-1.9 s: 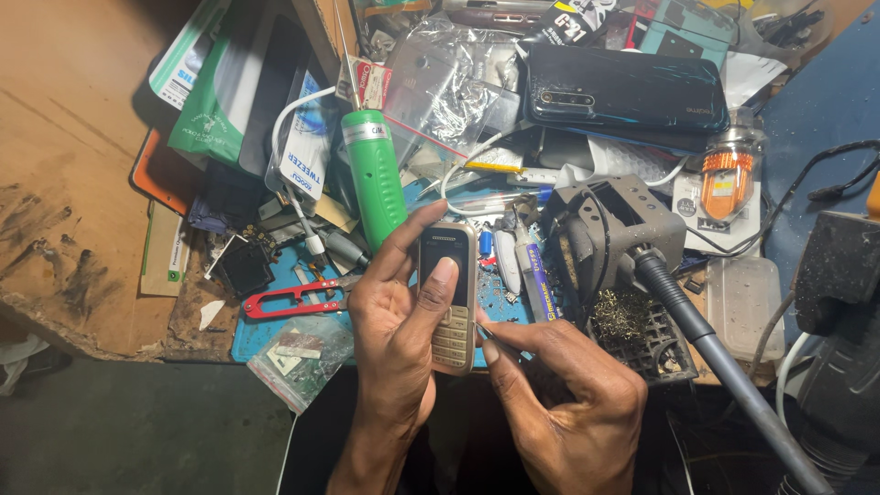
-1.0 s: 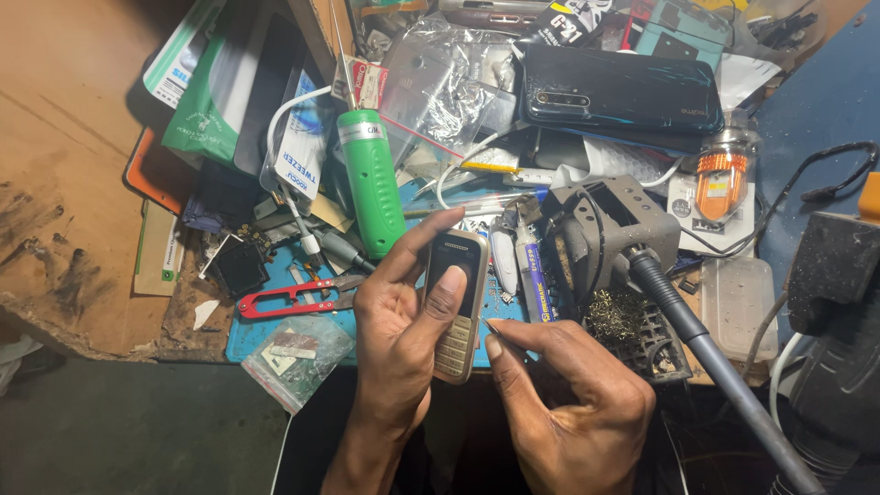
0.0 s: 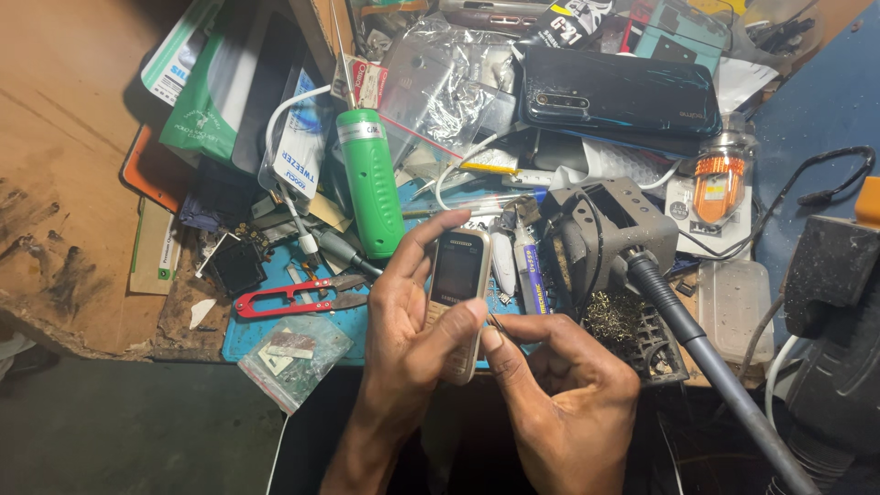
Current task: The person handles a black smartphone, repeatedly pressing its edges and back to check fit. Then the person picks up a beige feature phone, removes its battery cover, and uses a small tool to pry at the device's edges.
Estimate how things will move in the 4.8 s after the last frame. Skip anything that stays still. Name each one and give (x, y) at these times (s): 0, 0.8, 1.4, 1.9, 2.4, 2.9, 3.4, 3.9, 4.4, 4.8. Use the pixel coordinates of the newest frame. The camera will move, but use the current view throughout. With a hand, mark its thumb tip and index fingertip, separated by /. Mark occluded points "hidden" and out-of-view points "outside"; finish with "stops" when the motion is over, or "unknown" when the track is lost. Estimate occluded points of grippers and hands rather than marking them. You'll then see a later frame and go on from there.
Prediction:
beige feature phone: (458, 304) (441, 296) (450, 300) (452, 302) (453, 304) (454, 305) (454, 308) (455, 310) (458, 313) (415, 297)
metal tweezers: (509, 341) (517, 379) (516, 379) (513, 387) (511, 389) (498, 365) (496, 344) (495, 343) (493, 341) (502, 326)
left hand: (476, 308)/(463, 214) (474, 311)/(441, 202) (485, 308)/(450, 202) (481, 302)/(456, 206) (482, 304)/(455, 209) (477, 298)/(459, 211) (474, 297)/(461, 213) (471, 304)/(462, 217) (478, 328)/(470, 222) (414, 275)/(401, 205)
right hand: (489, 329)/(493, 318) (503, 344)/(494, 320) (507, 345)/(495, 325) (511, 346)/(483, 331) (505, 353)/(482, 339) (488, 358)/(482, 334) (495, 349)/(492, 327) (502, 352)/(498, 347) (497, 352)/(497, 343) (503, 340)/(504, 320)

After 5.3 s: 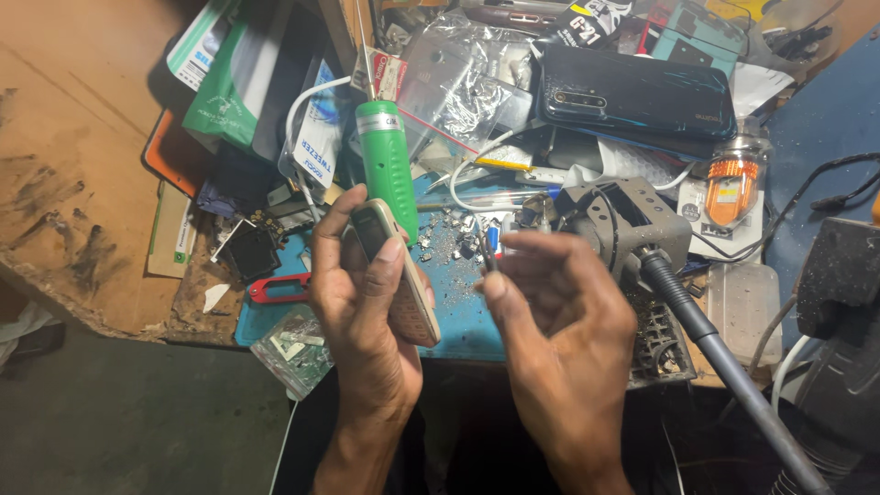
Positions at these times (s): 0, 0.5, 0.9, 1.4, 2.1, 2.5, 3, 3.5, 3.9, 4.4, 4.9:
beige feature phone: (396, 274) (391, 273) (388, 273) (381, 274) (212, 260) (217, 260) (185, 262) (234, 258) (374, 268) (454, 300) (415, 282)
metal tweezers: (488, 258) (469, 262) (454, 265) (434, 269) stops
red thread snips: (296, 289) (296, 289) (296, 289) (296, 289) (296, 289) (299, 282) (296, 270) (361, 244) (453, 275) (500, 280) (498, 303)
left hand: (396, 246)/(360, 196) (397, 248)/(353, 199) (395, 251)/(353, 202) (382, 247)/(341, 202) (169, 226)/(121, 190) (177, 233)/(133, 196) (141, 250)/(72, 192) (202, 230)/(144, 184) (378, 241)/(339, 180) (457, 270)/(438, 216) (414, 254)/(395, 188)
right hand: (487, 278)/(504, 243) (445, 198)/(448, 195) (437, 241)/(439, 233) (455, 223)/(454, 215) (325, 293)/(313, 281) (332, 303)/(324, 285) (323, 300)/(324, 282) (368, 267)/(365, 245) (448, 279)/(475, 255) (526, 262)/(483, 255) (553, 295)/(454, 279)

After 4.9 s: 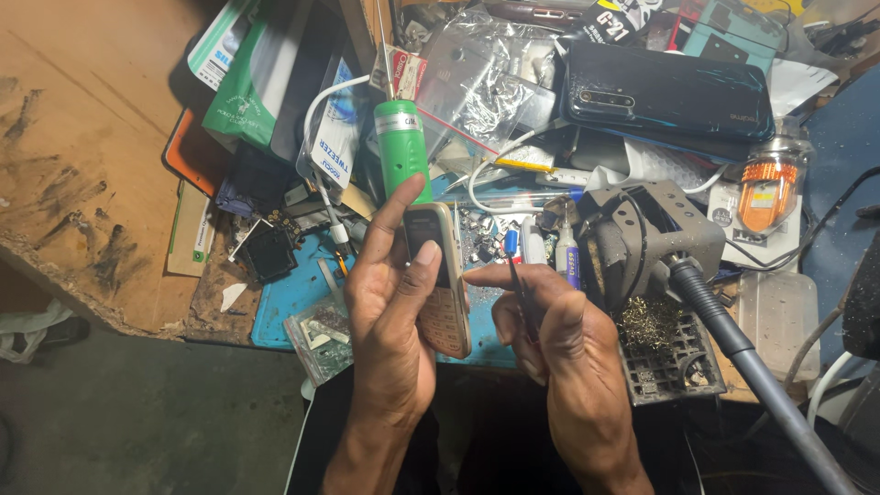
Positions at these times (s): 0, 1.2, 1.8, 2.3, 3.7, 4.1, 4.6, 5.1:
beige feature phone: (437, 281) (429, 275) (445, 279) (451, 284) (448, 280) (447, 285) (445, 285) (459, 270)
red thread snips: (525, 305) (496, 330) (513, 315) (515, 317) (512, 321) (505, 323) (512, 321) (531, 314)
left hand: (437, 251)/(418, 183) (434, 254)/(410, 179) (462, 253)/(451, 184) (474, 258)/(467, 191) (465, 252)/(459, 190) (457, 252)/(461, 201) (444, 246)/(451, 191) (466, 271)/(434, 176)
right hand: (585, 299)/(477, 278) (507, 299)/(471, 354) (502, 303)/(475, 321) (500, 306)/(482, 325) (488, 310)/(473, 316) (488, 313)/(468, 344) (485, 306)/(456, 273) (477, 334)/(479, 266)

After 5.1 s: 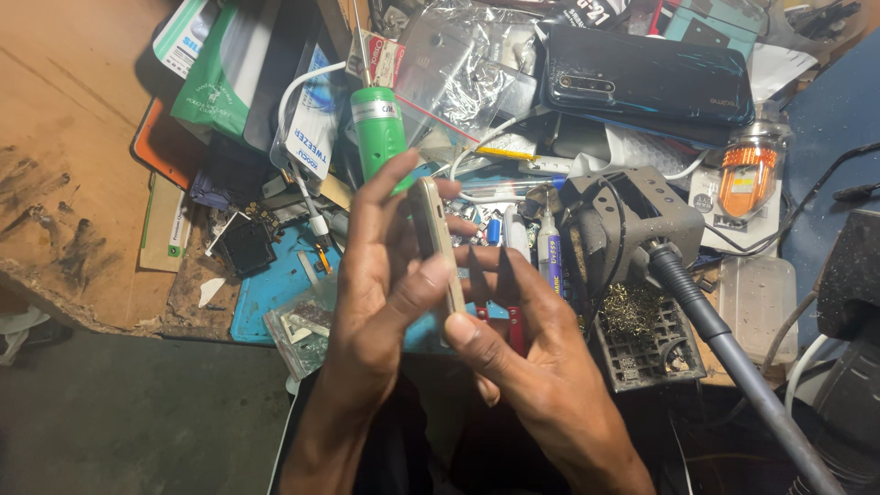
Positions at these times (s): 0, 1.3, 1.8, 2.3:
beige feature phone: (437, 261) (428, 258) (395, 239) (373, 235)
red thread snips: (500, 302) (488, 314) (519, 301) (506, 332)
left hand: (442, 261)/(410, 165) (458, 300)/(420, 176) (410, 266)/(350, 164) (393, 258)/(316, 170)
right hand: (456, 326)/(460, 257) (467, 323)/(442, 247) (484, 276)/(478, 241) (470, 327)/(451, 283)

